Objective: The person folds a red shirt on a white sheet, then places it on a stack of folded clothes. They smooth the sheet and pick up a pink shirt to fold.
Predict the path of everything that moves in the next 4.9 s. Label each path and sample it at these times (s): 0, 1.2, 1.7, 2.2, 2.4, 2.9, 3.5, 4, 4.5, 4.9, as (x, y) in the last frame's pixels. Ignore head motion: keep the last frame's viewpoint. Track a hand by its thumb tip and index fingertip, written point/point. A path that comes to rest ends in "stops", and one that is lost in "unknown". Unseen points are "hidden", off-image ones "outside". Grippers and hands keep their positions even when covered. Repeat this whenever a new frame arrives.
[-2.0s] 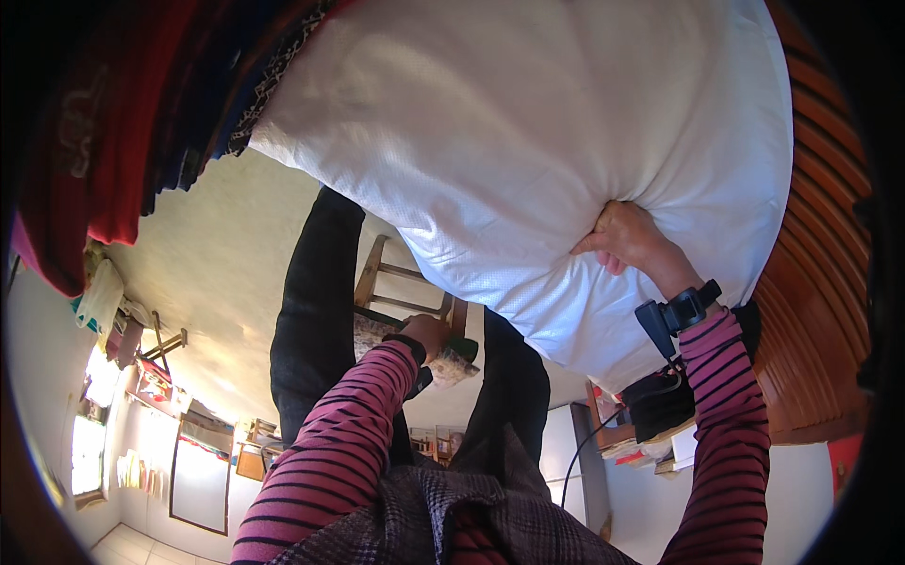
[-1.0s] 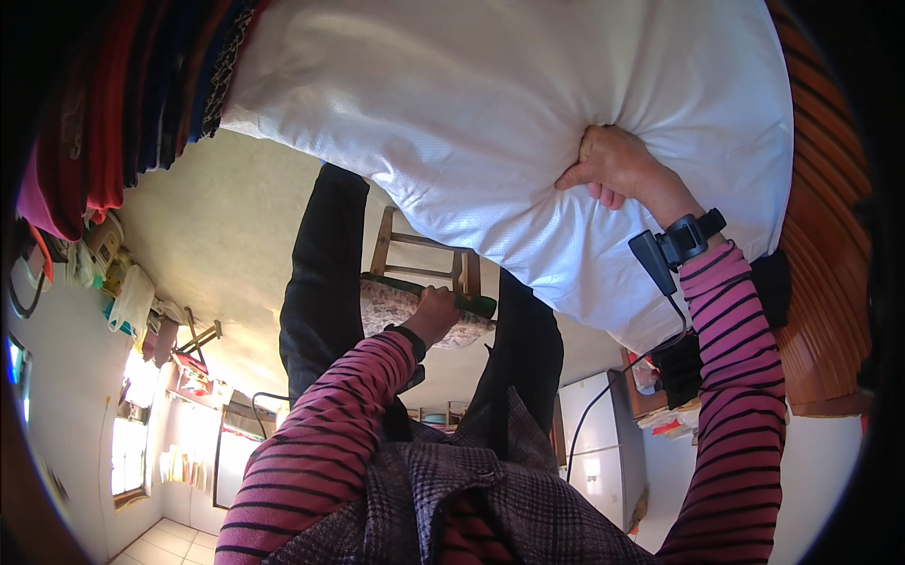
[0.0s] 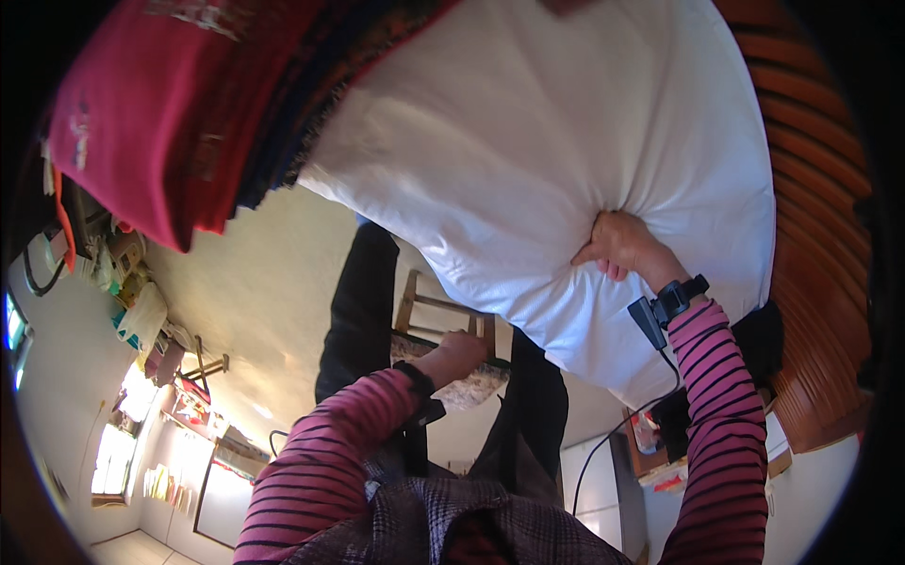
left hand: (469, 360)/(475, 346) (398, 161)/(398, 155) (408, 158)/(405, 153) (421, 156)/(418, 154) (414, 183)/(413, 170) unknown
right hand: (574, 260)/(604, 267) (578, 265)/(604, 267) (561, 257)/(583, 257) (475, 250)/(504, 241) (479, 250)/(507, 241) (476, 237)/(495, 226) outside outside outside outside

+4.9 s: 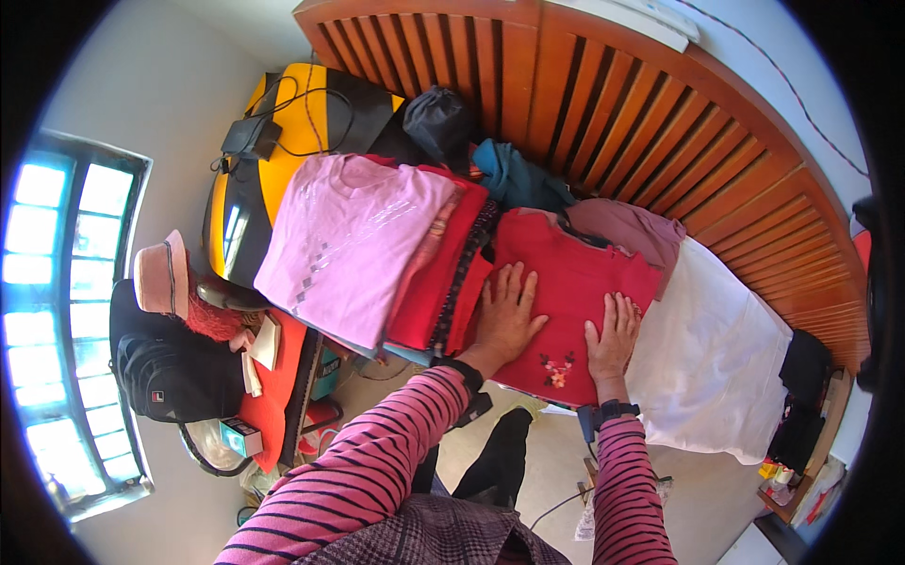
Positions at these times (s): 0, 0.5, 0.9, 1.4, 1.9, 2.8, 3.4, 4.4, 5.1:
bunch of folded shirts with pink top shirt: (348, 246) (348, 246) (343, 245) (337, 239) (361, 235) (367, 237) (364, 219) (382, 238) (379, 239)
left hand: (544, 318)/(532, 273) (396, 379)/(400, 328) (346, 340)/(352, 282) (325, 312)/(326, 270) (368, 321)/(368, 276) (314, 291)/(325, 256) (279, 232)/(285, 201) (296, 289)/(310, 258) (282, 301)/(300, 260)
right hand: (589, 323)/(609, 295) (512, 305)/(518, 280) (405, 275)/(430, 280) (384, 258)/(424, 249) (452, 251)/(469, 250) (461, 255)/(468, 249) (453, 211)/(459, 195) (442, 278)/(463, 264) (446, 281)/(481, 264)

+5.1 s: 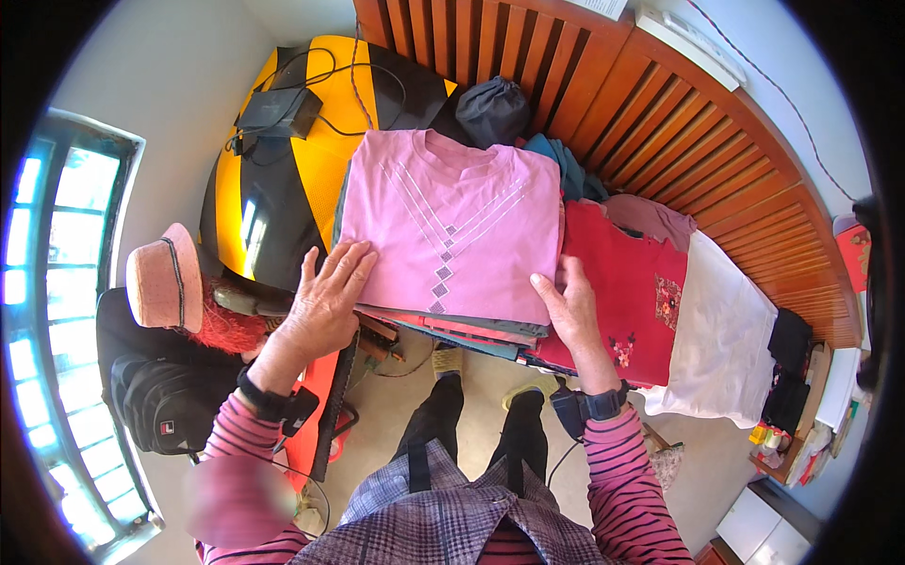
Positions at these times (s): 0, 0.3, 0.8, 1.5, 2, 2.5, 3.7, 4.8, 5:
teal long-sleeved garment: (568, 168) (568, 168) (568, 168) (568, 168) (568, 168) (568, 168) (560, 164) (805, 425) (736, 481)
left hand: (342, 302)/(369, 254) (416, 254)/(403, 203) (405, 277)/(390, 223) (409, 298)/(396, 244) (416, 305)/(403, 249) (415, 299)/(402, 246) (476, 325)/(463, 261) (479, 302)/(472, 243) (477, 299)/(471, 242)
right hand: (533, 273)/(557, 256) (485, 259)/(523, 205) (448, 293)/(478, 234) (448, 310)/(473, 256) (456, 316)/(479, 265) (456, 308)/(478, 258) (546, 183)/(578, 172) unknown

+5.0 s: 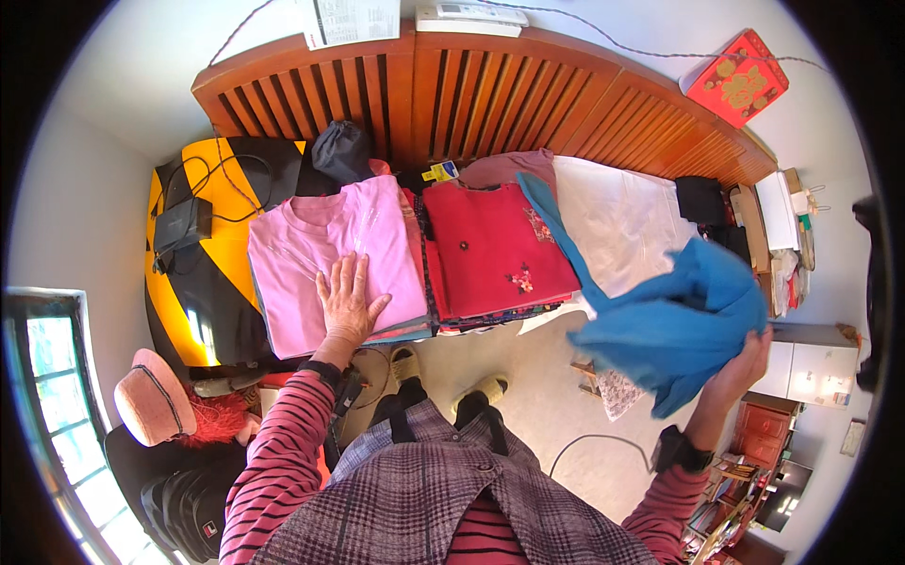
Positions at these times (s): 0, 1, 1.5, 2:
teal long-sleeved garment: (676, 322) (615, 426) (594, 417) (573, 438)
left hand: (388, 297)/(362, 258) (600, 321)/(592, 318) (585, 447)/(585, 438) (545, 459)/(541, 451)
right hand: (753, 330)/(755, 310) (658, 456)/(648, 450) (619, 430)/(599, 418) (571, 444)/(568, 447)

